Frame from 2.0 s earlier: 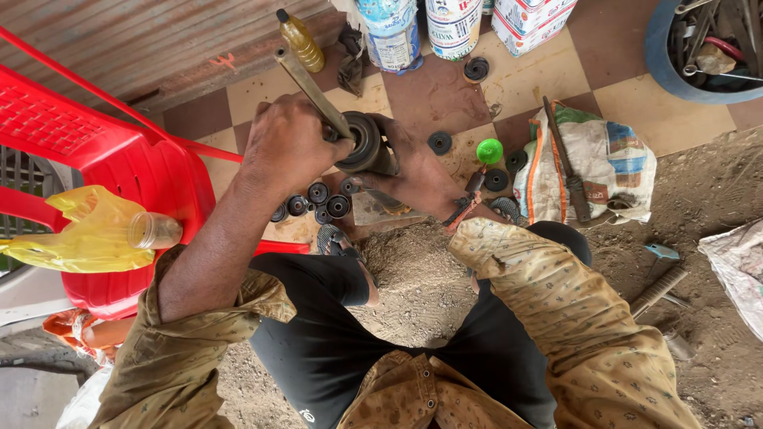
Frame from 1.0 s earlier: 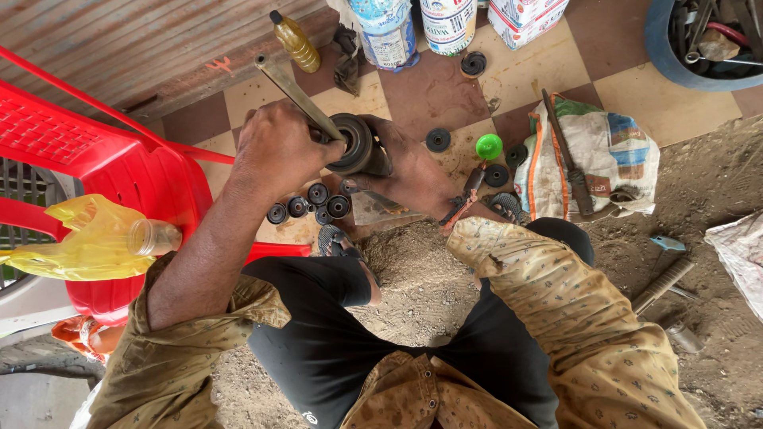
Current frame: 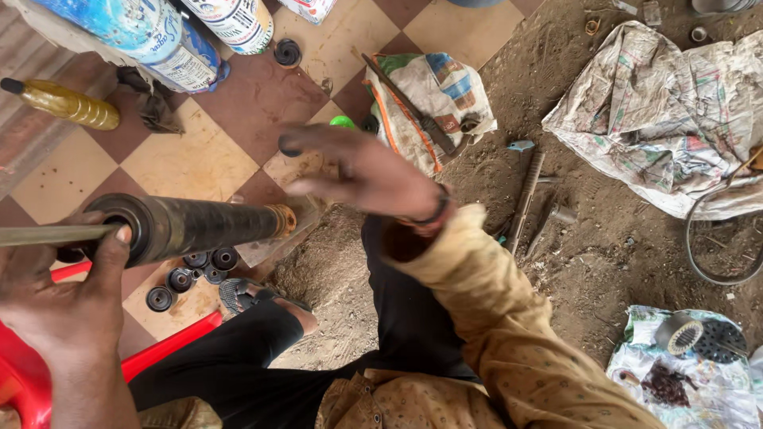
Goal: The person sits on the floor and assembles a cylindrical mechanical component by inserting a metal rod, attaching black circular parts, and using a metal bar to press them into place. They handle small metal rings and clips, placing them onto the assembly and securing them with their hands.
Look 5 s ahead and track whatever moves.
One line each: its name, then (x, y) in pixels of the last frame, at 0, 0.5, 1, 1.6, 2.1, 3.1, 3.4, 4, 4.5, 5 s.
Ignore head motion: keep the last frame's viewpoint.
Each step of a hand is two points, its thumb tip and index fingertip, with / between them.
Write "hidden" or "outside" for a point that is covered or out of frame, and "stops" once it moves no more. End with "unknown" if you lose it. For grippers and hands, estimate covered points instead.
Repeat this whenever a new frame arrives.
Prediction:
long black shock absorber with metal rod: (185, 226) (177, 230) (191, 240) (201, 294) (207, 327) (201, 361) (202, 361) (210, 352) (202, 351) (190, 325)
long dark metal bar: (411, 107) (411, 107) (411, 107) (371, 91) (354, 86) (346, 78) stops
left hand: (117, 247)/(100, 234) (115, 261)/(70, 256) (83, 175)/(41, 172) (250, 165)/(249, 161) (261, 189)/(261, 188) (277, 202)/(275, 210) (282, 206)/(281, 215) (273, 193)/(271, 205) (272, 195)/(269, 203) (279, 196)/(273, 199)
right hand: (297, 198)/(284, 142) (422, 207)/(425, 209) (398, 100)/(417, 82) (329, 76)/(339, 85) (301, 90)/(292, 58) (284, 69)/(279, 51) (249, 27)/(242, 32) (267, 67)/(275, 67) (293, 105)/(293, 97) (397, 84)/(436, 89)

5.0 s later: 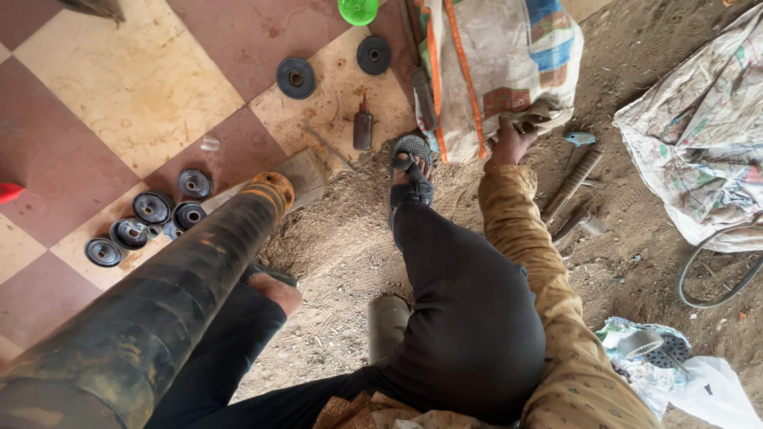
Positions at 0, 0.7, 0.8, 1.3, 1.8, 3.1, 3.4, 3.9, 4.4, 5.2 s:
long black shock absorber with metal rod: (155, 312) (139, 310) (135, 331) (176, 320) stops
white woven sack with orange stripes: (501, 69) (505, 59) (509, 55) (502, 47) (504, 53) (492, 57) (490, 58) (495, 60) (496, 61) (491, 68)
small yellow plastic bag: hidden hidden hidden hidden hidden hidden hidden hidden (543, 216) (578, 420)
left hand: (288, 188)/(279, 188) (191, 340)/(180, 326) outside/(138, 426) (401, 315)/(402, 306) (542, 142)/(499, 67) (503, 158)/(500, 114) (510, 157)/(509, 110) (519, 158)/(510, 108) (535, 181)/(519, 130) outside
right hand: (507, 78)/(551, 93) (549, 91)/(542, 78) (576, 73)/(559, 57) outside (512, 89)/(512, 49) (571, 38)/(573, 37) (543, 19)/(542, 25) (570, 26)/(540, 24) (605, 221)/(556, 187) (589, 363)/(573, 306)

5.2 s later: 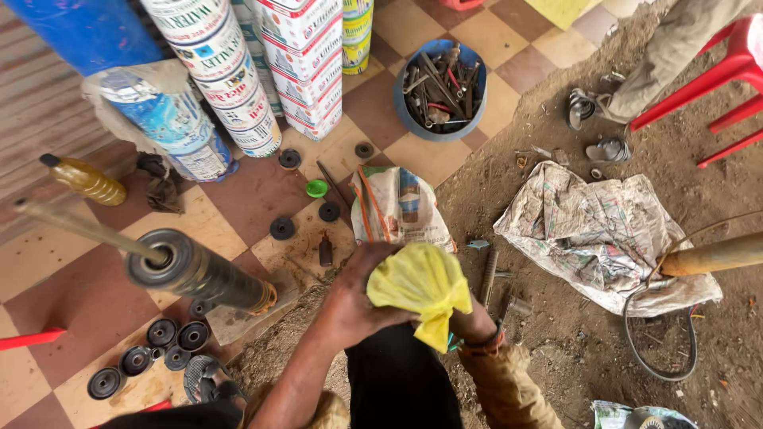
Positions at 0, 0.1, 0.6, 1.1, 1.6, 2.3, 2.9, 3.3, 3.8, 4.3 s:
small yellow plastic bag: (420, 286) (407, 313) (392, 338) (372, 326) (316, 313) (372, 344) (354, 338) (350, 334) (350, 341) (357, 337)
left hand: (414, 314)/(399, 249) (410, 342)/(388, 285) (387, 364)/(365, 306) (373, 347)/(349, 292) (319, 338)/(288, 298) (367, 359)/(346, 334) (347, 314)/(342, 300) (341, 315)/(336, 302) (353, 319)/(342, 297) (350, 305)/(346, 297)
right hand: (439, 283)/(425, 259) (438, 307)/(427, 282) outside outside (361, 358)/(343, 299) (385, 320)/(385, 311) (366, 351)/(368, 333) (367, 320)/(367, 307) (365, 315)/(361, 299) (374, 310)/(371, 297)

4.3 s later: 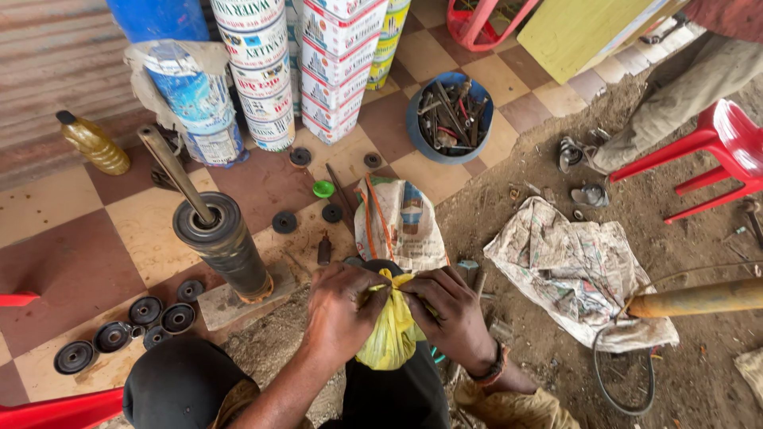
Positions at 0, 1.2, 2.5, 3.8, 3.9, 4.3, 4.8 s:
left hand: (384, 294)/(382, 285) (383, 289)/(380, 282) (393, 301)/(385, 284) (391, 313)/(390, 297) (391, 310)/(389, 295) (400, 317)/(396, 294) (396, 316)/(399, 305)
right hand: (408, 301)/(408, 287) (395, 323)/(409, 312) (417, 298)/(419, 287) (416, 309)/(416, 297) (414, 312)/(416, 296) (417, 305)/(424, 297) (414, 313)/(424, 297)

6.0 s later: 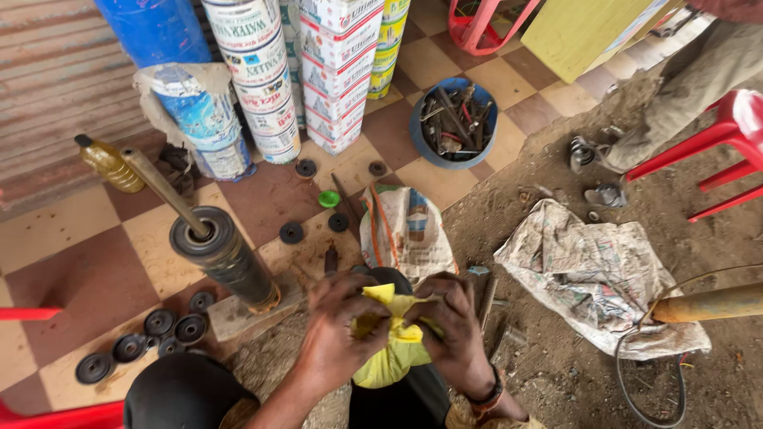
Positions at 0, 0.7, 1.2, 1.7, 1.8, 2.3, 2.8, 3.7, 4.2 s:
small yellow plastic bag: (390, 340) (396, 323) (404, 327) (401, 329) (404, 328) (415, 338) (394, 336) (405, 341) (401, 357)
left hand: (383, 325)/(380, 313) (386, 324)/(377, 305) (373, 323)/(370, 313) (380, 322)/(379, 305) (382, 326)/(380, 310) (388, 335)/(389, 311) (355, 314)/(348, 328) (362, 331)/(358, 331) (372, 412)/(375, 344)
right hand: (416, 326)/(414, 317) (409, 310)/(417, 299) (438, 304)/(440, 292) (418, 321)/(417, 309) (418, 325)/(419, 308) (432, 335)/(431, 317) (441, 335)/(442, 324) (453, 406)/(447, 373) (436, 383)/(413, 363)

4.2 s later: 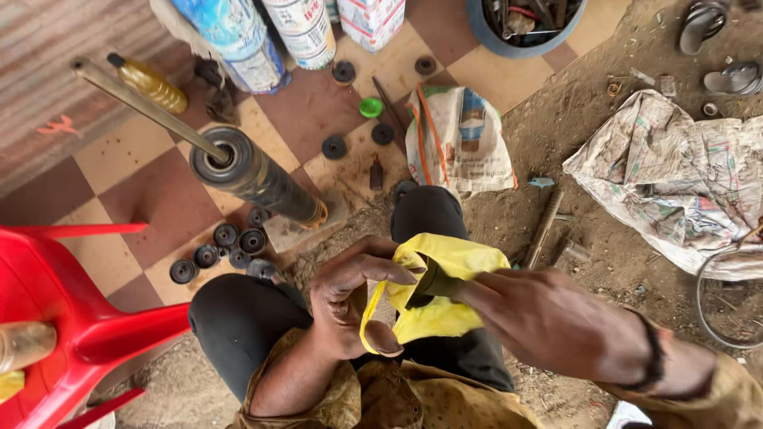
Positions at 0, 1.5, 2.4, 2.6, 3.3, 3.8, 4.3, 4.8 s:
small yellow plastic bag: (439, 288) (444, 263) (474, 271) (477, 268) (493, 289) (434, 317) (379, 283) (379, 264)
short black cylinder with silver end: hidden hidden hidden hidden hidden (540, 287) (479, 131) (454, 140)
left hand: (400, 351)/(407, 276) (405, 357)/(395, 263) (476, 399)/(476, 297) (502, 411)/(500, 306) (481, 420)/(471, 317) (362, 380)/(384, 283) (326, 302)/(346, 270) (343, 269)/(354, 250)
right hand: (479, 313)/(454, 291) (442, 276)/(410, 244) (489, 294)/(474, 271) (507, 298)/(487, 274) (492, 350)/(478, 304) (648, 365)/(571, 244) (473, 109)/(469, 103) (460, 163)/(430, 136)

